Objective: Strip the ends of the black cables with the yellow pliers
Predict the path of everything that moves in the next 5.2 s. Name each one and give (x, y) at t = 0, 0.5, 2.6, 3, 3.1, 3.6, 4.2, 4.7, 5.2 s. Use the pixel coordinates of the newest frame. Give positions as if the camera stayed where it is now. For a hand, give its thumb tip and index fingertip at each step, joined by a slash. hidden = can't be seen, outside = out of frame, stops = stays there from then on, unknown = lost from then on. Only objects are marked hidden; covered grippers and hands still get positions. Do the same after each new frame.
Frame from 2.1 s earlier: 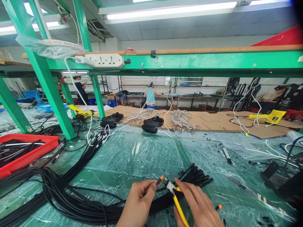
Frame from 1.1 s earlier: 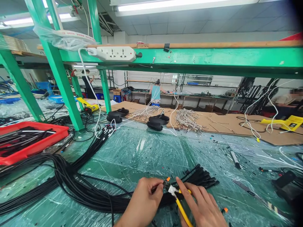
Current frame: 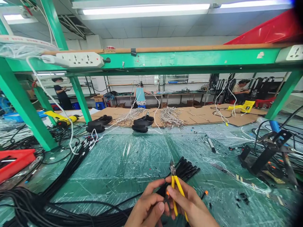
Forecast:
yellow-handled cutting pliers: (175, 183) (169, 194) hidden hidden (174, 183) (163, 199) stops
black cable with orange tip: (166, 197) (155, 186) (150, 184) (147, 178) (149, 179) (150, 180) (149, 183) (149, 185) (150, 182)
left hand: (165, 203)/(172, 216) (156, 192)/(161, 202) (151, 186)/(158, 197) (149, 180)/(153, 188) (148, 181)/(154, 187) (152, 186)/(159, 187) (151, 188)/(155, 201) (150, 187)/(151, 204) (151, 185)/(157, 192)
right hand: (170, 185)/(165, 184) (166, 199)/(163, 182) unknown

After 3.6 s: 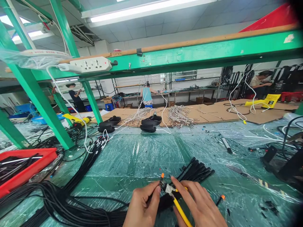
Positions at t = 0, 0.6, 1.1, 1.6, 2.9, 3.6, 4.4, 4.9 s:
left hand: (163, 187)/(170, 188) (162, 189)/(167, 203) (161, 188)/(163, 205) (162, 185)/(169, 194) (161, 183)/(167, 187) (160, 186)/(168, 183) (162, 186)/(170, 190) (161, 185)/(167, 199)
right hand: (183, 203)/(172, 177) (188, 208)/(172, 180) unknown

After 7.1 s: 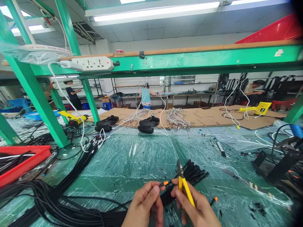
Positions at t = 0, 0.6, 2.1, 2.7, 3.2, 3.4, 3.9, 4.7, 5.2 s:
yellow-handled cutting pliers: (182, 182) (185, 182) (179, 182) (183, 189) (169, 198) (169, 198) (167, 200) (168, 202) (171, 197)
black cable with orange tip: (161, 185) (174, 202) (171, 201) (159, 182) (157, 180) (157, 181) (156, 182) (157, 183) (156, 180)
left hand: (161, 184)/(165, 190) (175, 201)/(176, 215) (173, 205)/(181, 220) (162, 186)/(165, 195) (160, 185)/(165, 186) (160, 187)/(166, 189) (158, 186)/(164, 191) (158, 188)/(161, 204) (157, 183)/(163, 185)
right hand: (175, 191)/(171, 181) (177, 191)/(171, 186) (175, 192)/(170, 196) (175, 204)/(174, 178) (181, 207)/(171, 173) (179, 209)/(170, 172) (179, 209)/(168, 177) (178, 212)/(169, 178) (179, 206)/(170, 178)

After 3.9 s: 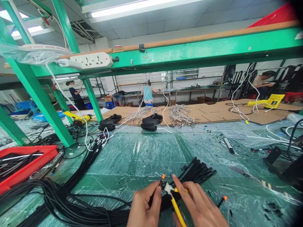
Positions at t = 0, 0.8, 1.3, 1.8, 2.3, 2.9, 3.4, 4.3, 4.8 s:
yellow-handled cutting pliers: (173, 200) (175, 202) (178, 197) (176, 200) (175, 203) (182, 193) (179, 193) (174, 200) (174, 201)
left hand: (164, 186)/(171, 191) (164, 188)/(168, 204) (163, 183)/(169, 185) (165, 183)/(172, 189) (164, 185)/(170, 201) (160, 177)/(165, 185) (163, 182)/(164, 175) (160, 182)/(167, 181) (161, 185)/(168, 180)
right hand: (186, 209)/(174, 177) (186, 212)/(175, 177) (186, 206)/(176, 177) (189, 209)/(174, 177) (190, 214)/(171, 180) (187, 203)/(181, 175) (186, 206)/(178, 179) (186, 209)/(174, 178) (186, 211)/(173, 178)

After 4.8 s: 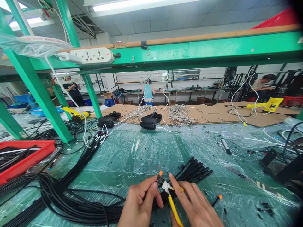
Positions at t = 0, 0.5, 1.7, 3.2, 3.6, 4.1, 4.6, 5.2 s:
yellow-handled cutting pliers: (170, 199) (173, 192) (171, 197) (176, 191) (170, 198) stops
left hand: (159, 183)/(165, 178) (157, 177)/(161, 178) (164, 186)/(167, 177) (158, 181)/(165, 178) (159, 184)/(166, 176) (160, 186)/(166, 175) (160, 186)/(167, 182) (163, 184)/(169, 179)
right hand: (182, 208)/(170, 176) (182, 204)/(174, 176) (181, 205)/(171, 173) (182, 206)/(177, 171) (181, 206)/(170, 176) (181, 205)/(171, 174) (183, 207)/(169, 178) (181, 204)/(170, 175)

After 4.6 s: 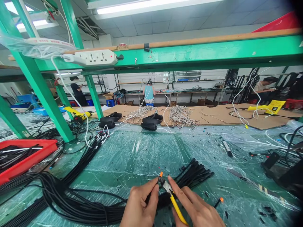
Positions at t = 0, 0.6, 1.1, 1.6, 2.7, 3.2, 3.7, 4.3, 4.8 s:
right hand: (184, 209)/(170, 179) (181, 206)/(171, 176) (174, 214)/(169, 178) (183, 214)/(168, 182) (180, 209)/(172, 177) unknown

